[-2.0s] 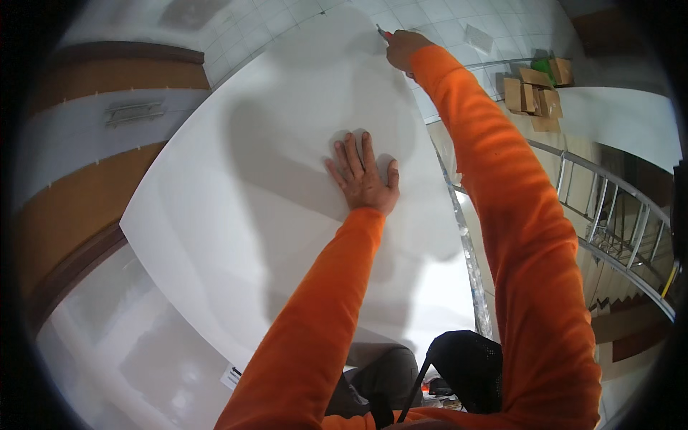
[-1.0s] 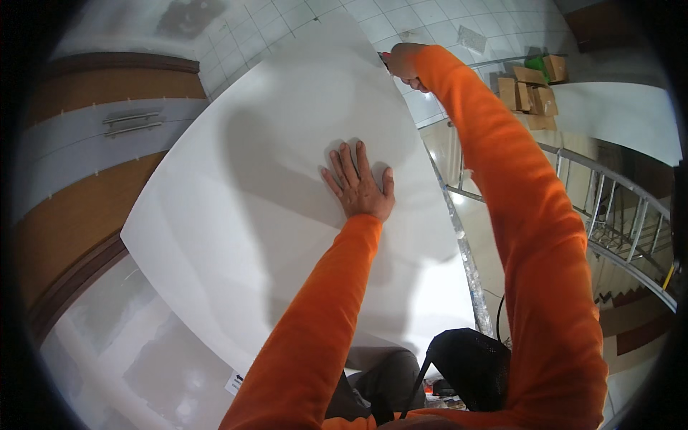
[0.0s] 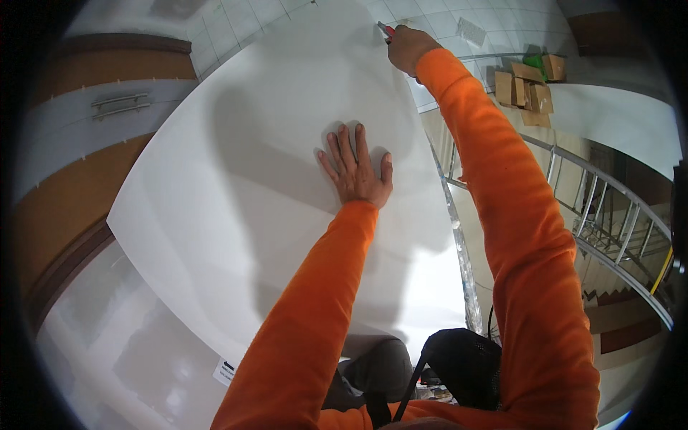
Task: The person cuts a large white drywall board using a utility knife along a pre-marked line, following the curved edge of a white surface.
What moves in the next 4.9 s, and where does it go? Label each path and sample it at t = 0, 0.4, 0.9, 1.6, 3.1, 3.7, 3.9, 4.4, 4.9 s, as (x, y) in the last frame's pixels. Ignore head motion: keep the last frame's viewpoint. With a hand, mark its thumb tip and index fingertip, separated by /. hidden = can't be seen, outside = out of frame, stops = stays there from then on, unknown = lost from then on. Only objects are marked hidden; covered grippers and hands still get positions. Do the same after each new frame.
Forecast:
red utility knife: (389, 32) (402, 57) (403, 71) (410, 81) (422, 83) (415, 87) (412, 79) (419, 94) (420, 108)
right hand: (397, 51)/(403, 50) (405, 72)/(411, 69) (409, 85)/(416, 79) (415, 97)/(422, 91) (421, 99)/(429, 94) (416, 104)/(423, 97) (416, 96)/(423, 90) (421, 108)/(430, 102) (422, 123)/(430, 116)

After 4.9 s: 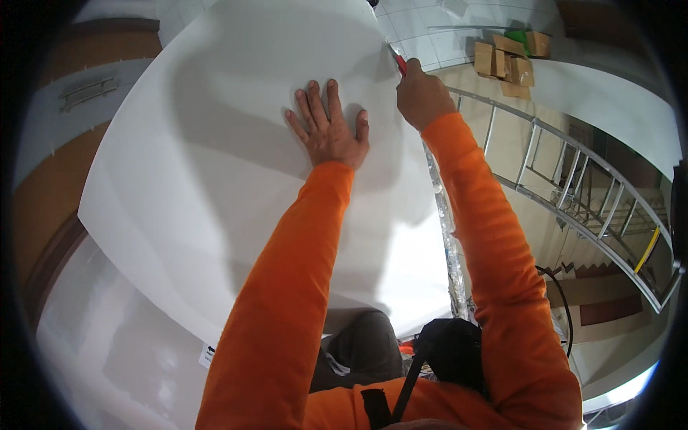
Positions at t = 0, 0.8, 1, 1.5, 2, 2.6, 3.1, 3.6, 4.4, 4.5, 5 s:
red utility knife: (401, 64) (452, 135) (414, 52) (375, 17) (382, 47) (405, 78) (395, 69) (404, 82) stops
right hand: (403, 80)/(412, 74) (447, 146)/(452, 141) (417, 71)/(417, 68) (381, 35)/(385, 37) (388, 62)/(394, 57) (406, 98)/(413, 91) (401, 89)/(406, 84) (409, 100)/(414, 94) (406, 93)/(413, 87) (406, 97)/(411, 88) (411, 101)/(419, 93)

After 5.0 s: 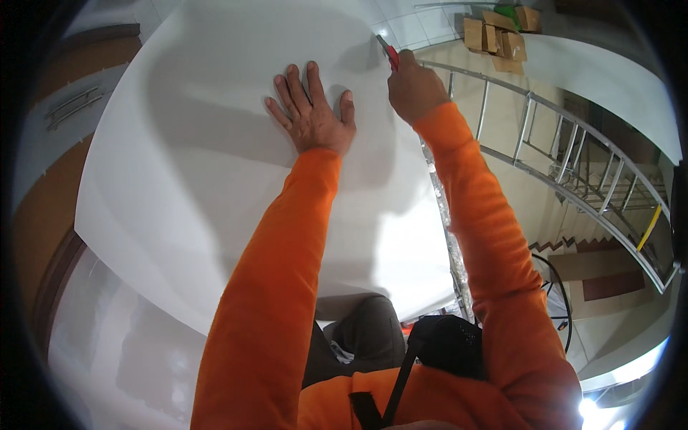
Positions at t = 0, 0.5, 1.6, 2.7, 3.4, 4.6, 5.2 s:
red utility knife: (391, 56) (403, 88) (397, 73) (408, 105) (404, 107) (396, 94) (408, 110)
right hand: (396, 76)/(404, 68) (409, 109)/(415, 100) (405, 91)/(408, 84) (414, 125)/(419, 118) (410, 130)/(415, 120) (404, 117)/(409, 108) (414, 136)/(417, 126)

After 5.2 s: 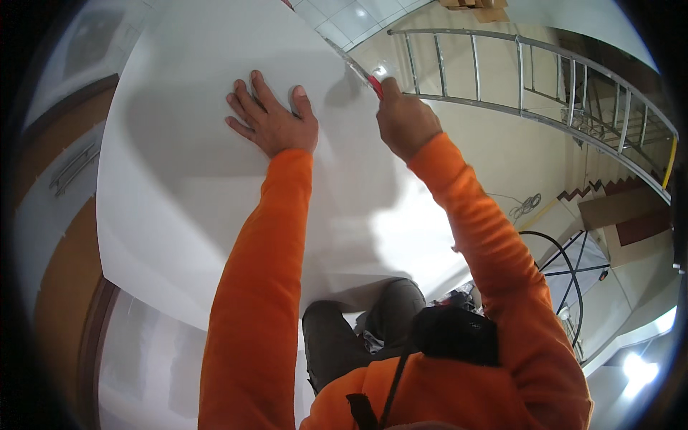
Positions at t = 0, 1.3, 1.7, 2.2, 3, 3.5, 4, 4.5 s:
red utility knife: (374, 85) (394, 115) (395, 104) (393, 119) (317, 39) (339, 46) outside outside
right hand: (388, 110)/(389, 99) (407, 135)/(408, 124) (402, 125)/(406, 114) (401, 136)/(406, 125) (329, 56)/(331, 40) (349, 61)/(346, 53) outside outside

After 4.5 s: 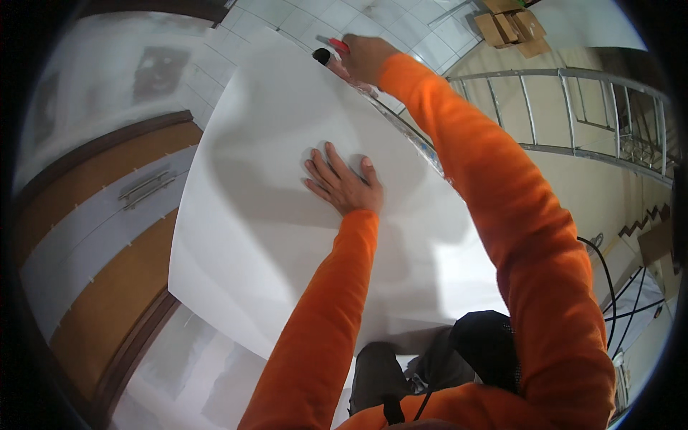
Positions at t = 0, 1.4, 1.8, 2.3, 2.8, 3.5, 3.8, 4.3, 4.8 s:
red utility knife: (340, 46) (319, 24) (315, 32) (337, 33) (314, 37) (321, 47) (333, 48) (311, 39) (314, 35)
right hand: (344, 60)/(352, 64) (318, 47)/(331, 47) (312, 54)/(326, 57) (331, 41)/(345, 48) (306, 34)/(316, 35) (315, 47)/(326, 46) (335, 52)/(346, 53) (313, 53)/(323, 54) (314, 54)/(321, 54)

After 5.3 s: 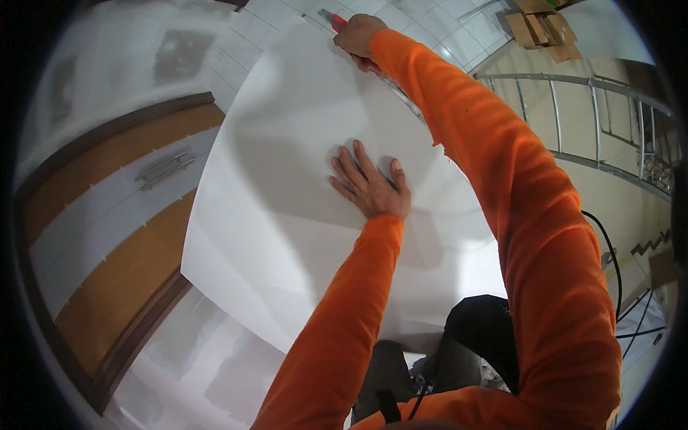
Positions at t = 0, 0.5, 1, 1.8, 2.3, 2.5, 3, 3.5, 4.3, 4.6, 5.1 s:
red utility knife: (339, 23) (400, 81) (458, 156) (503, 219) (475, 189) (479, 190) (498, 215) (484, 202) (489, 211) (480, 191) (484, 197)
right hand: (348, 45)/(352, 53) (382, 52)/(386, 48) (470, 180)/(470, 161) (506, 234)/(509, 217) (483, 210)/(488, 197) (488, 212)/(490, 199) (501, 234)/(505, 220) (490, 221)/(495, 206) (495, 231)/(500, 217) (489, 214)/(492, 199) (490, 220)/(495, 206)

